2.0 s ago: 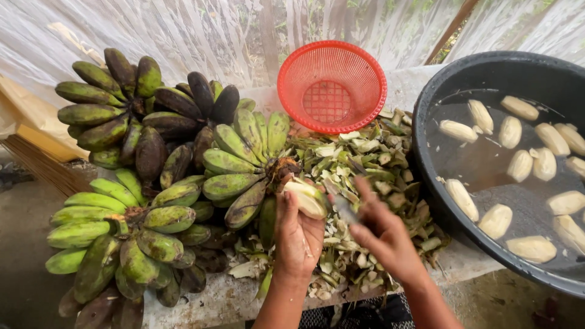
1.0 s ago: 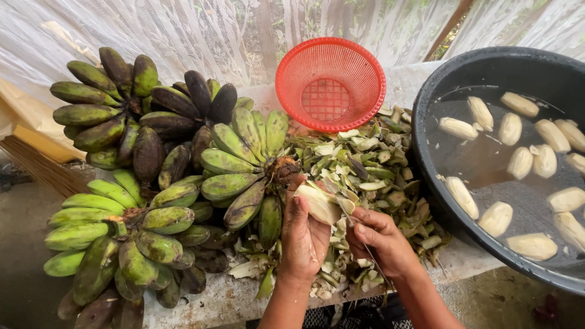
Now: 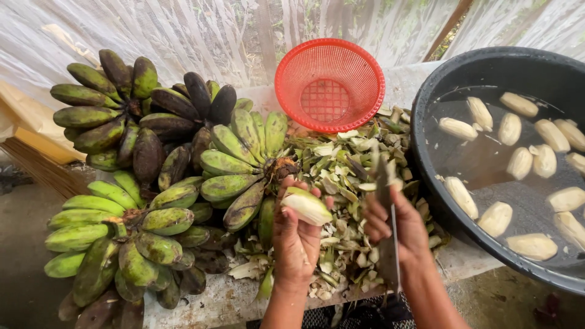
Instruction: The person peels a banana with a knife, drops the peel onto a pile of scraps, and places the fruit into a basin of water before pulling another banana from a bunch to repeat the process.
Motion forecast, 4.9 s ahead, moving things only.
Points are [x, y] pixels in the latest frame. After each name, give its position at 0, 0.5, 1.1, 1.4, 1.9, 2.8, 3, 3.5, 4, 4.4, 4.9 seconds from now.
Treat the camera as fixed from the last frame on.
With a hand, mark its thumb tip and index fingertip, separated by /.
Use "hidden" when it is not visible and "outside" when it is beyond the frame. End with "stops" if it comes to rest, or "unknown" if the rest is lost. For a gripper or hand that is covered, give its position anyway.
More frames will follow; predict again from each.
banana: [306, 207] [314, 197] [319, 200] [315, 198] [322, 202] [309, 194] [314, 194] [316, 198] [316, 200] [336, 210] [318, 202]
knife with a steel blade: [388, 228] [341, 225] [362, 247] [344, 220] [340, 221] [353, 205] [339, 229] [345, 222] [341, 227] [368, 238] [383, 233]
left hand: [290, 211]/[296, 179] [296, 197]/[304, 173] [301, 200]/[307, 174] [308, 204]/[309, 176] [323, 214]/[320, 184] [293, 196]/[299, 170] [294, 195]/[303, 176] [300, 199]/[307, 177] [309, 209]/[305, 180] [331, 218]/[327, 189] [305, 193]/[318, 171]
right hand: [384, 192]/[361, 183] [337, 242]/[337, 198] [357, 225]/[344, 207] [349, 233]/[351, 190] [346, 231]/[339, 196] [353, 215]/[368, 171] [336, 248]/[340, 200] [347, 236]/[342, 205] [343, 239]/[337, 202] [356, 203]/[345, 184] [362, 195]/[371, 151]

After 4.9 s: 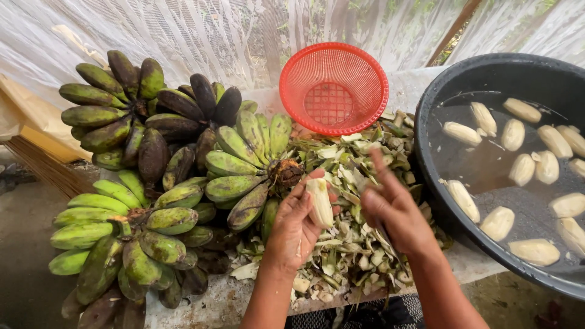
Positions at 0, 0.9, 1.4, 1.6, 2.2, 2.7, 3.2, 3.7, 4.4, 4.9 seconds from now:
banana: [320, 202] [319, 200] [319, 185] [322, 186] [321, 189] [318, 186] [320, 190] [323, 200] [325, 214] [322, 209]
knife with a steel blade: [384, 233] [375, 233] [344, 219] [337, 221] [342, 220] [358, 214] [339, 225] [341, 223] [348, 204] [342, 216]
left hand: [307, 193]/[320, 172] [309, 180]/[330, 170] [302, 172]/[320, 158] [304, 174]/[318, 159] [308, 180]/[313, 164] [301, 180]/[309, 161] [306, 182]/[315, 160] [309, 189]/[324, 168] [313, 196]/[328, 182] [311, 193]/[327, 179]
right hand: [363, 195]/[372, 152] [358, 185]/[342, 170] [343, 228]/[342, 187] [332, 237]/[332, 195] [343, 226]/[341, 190] [351, 223]/[350, 185] [338, 244]/[333, 198] [342, 237]/[340, 185] [345, 222]/[340, 182] [337, 232]/[335, 186]

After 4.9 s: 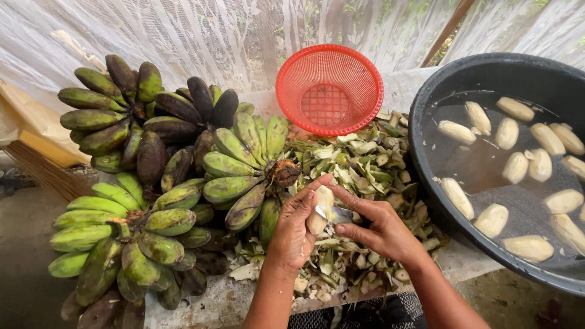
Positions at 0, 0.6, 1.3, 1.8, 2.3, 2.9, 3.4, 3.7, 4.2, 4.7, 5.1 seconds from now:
banana: [320, 209] [323, 191] [320, 195] [328, 200] [330, 205] [333, 218] [320, 223] [321, 227] [321, 233] [320, 231] [319, 201]
knife with a steel blade: [340, 216] [349, 221] [342, 226] [345, 215] [359, 203] [372, 201] [363, 201] [361, 191] [359, 193] [354, 199] [344, 211]
left hand: [309, 193]/[325, 180] [309, 182]/[319, 162] [305, 182]/[319, 163] [318, 193]/[327, 174] [321, 195]/[331, 173] [323, 203]/[337, 195] [322, 214]/[326, 195] [323, 216]/[327, 199] [326, 223]/[325, 210] [324, 219]/[324, 207] [311, 196]/[317, 178]
right hand: [335, 231]/[333, 186] [346, 230]/[348, 183] [340, 234]/[334, 199] [343, 231]/[345, 181] [355, 216]/[353, 179] [364, 207]/[358, 184] [359, 215]/[363, 179] [357, 206]/[365, 173] [355, 213]/[362, 178] [351, 218]/[355, 185] [347, 224]/[345, 183]

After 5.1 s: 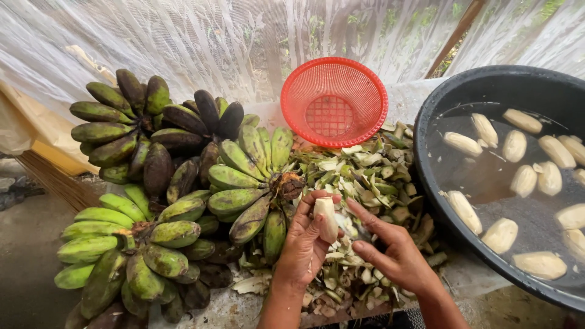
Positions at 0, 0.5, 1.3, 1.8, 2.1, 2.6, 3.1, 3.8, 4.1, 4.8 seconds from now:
knife with a steel blade: [351, 229] [368, 192] [346, 224] [349, 218] [350, 220] [350, 217] [347, 219] [346, 226] stops
left hand: [318, 214]/[324, 195] [312, 204]/[335, 189] [313, 200]/[334, 188] [316, 205]/[338, 194] [316, 206]/[338, 195] [318, 203]/[340, 193] [315, 202]/[337, 193] [311, 202]/[330, 191] stops
right hand: [354, 244]/[352, 201] [363, 210]/[364, 181] [345, 242]/[343, 191] [352, 234]/[343, 200] [352, 233]/[343, 202] [352, 233]/[343, 200] [349, 232]/[340, 199] [346, 237]/[339, 195] [344, 242]/[340, 189] [342, 243]/[338, 194]

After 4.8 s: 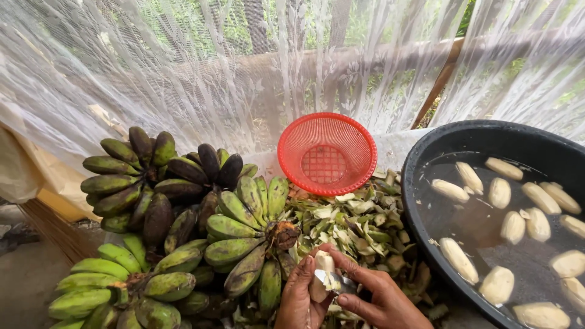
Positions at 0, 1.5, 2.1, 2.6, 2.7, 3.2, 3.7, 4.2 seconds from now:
banana: [322, 276] [314, 274] [318, 257] [326, 263] [323, 273] [319, 276] stops
knife with a steel blade: [339, 284] [333, 285] [332, 288] [341, 286] [341, 285] [340, 292] [343, 300] [336, 309]
left hand: [305, 257]/[324, 247] [304, 259]/[316, 243] [304, 251]/[313, 229] [311, 253]/[320, 231] [314, 260]/[321, 238] [305, 264]/[318, 242] [300, 268]/[313, 244] [306, 272]/[310, 242]
right hand: [336, 300]/[330, 248] [337, 292]/[331, 248] [335, 301]/[327, 256] [340, 299]/[341, 244] [341, 302]/[340, 247] [343, 306]/[339, 250] [342, 318]/[337, 269] outside/[330, 274]

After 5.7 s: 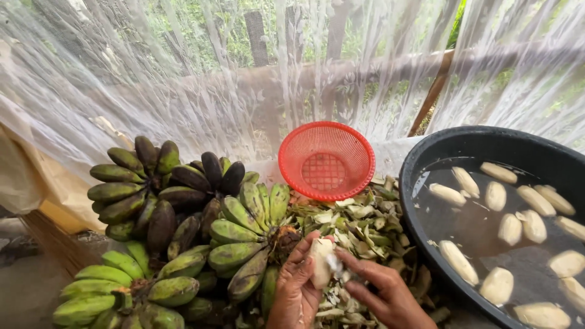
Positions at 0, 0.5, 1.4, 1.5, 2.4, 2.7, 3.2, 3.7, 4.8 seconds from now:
banana: [321, 262] [316, 256] [319, 261] [316, 257] [315, 247] [314, 250] [317, 251] [315, 244] [307, 244]
knife with a steel blade: [342, 270] [335, 255] [340, 251] [346, 245] [331, 271] [331, 269] [332, 268] [331, 262] [352, 242]
left hand: [308, 256]/[314, 234] [308, 253]/[309, 229] [313, 258]/[316, 234] [309, 256]/[312, 232] [307, 245]/[310, 223] [304, 247]/[309, 225] [308, 249]/[311, 226] [308, 244]/[310, 223] [288, 236]/[303, 219]
right hand: [344, 286]/[337, 247] [338, 276]/[332, 238] [344, 262]/[335, 234] [348, 258]/[340, 234] [331, 286]/[324, 238] [330, 286]/[321, 237] [333, 280]/[323, 240] [332, 276]/[324, 236] [355, 249]/[340, 230]

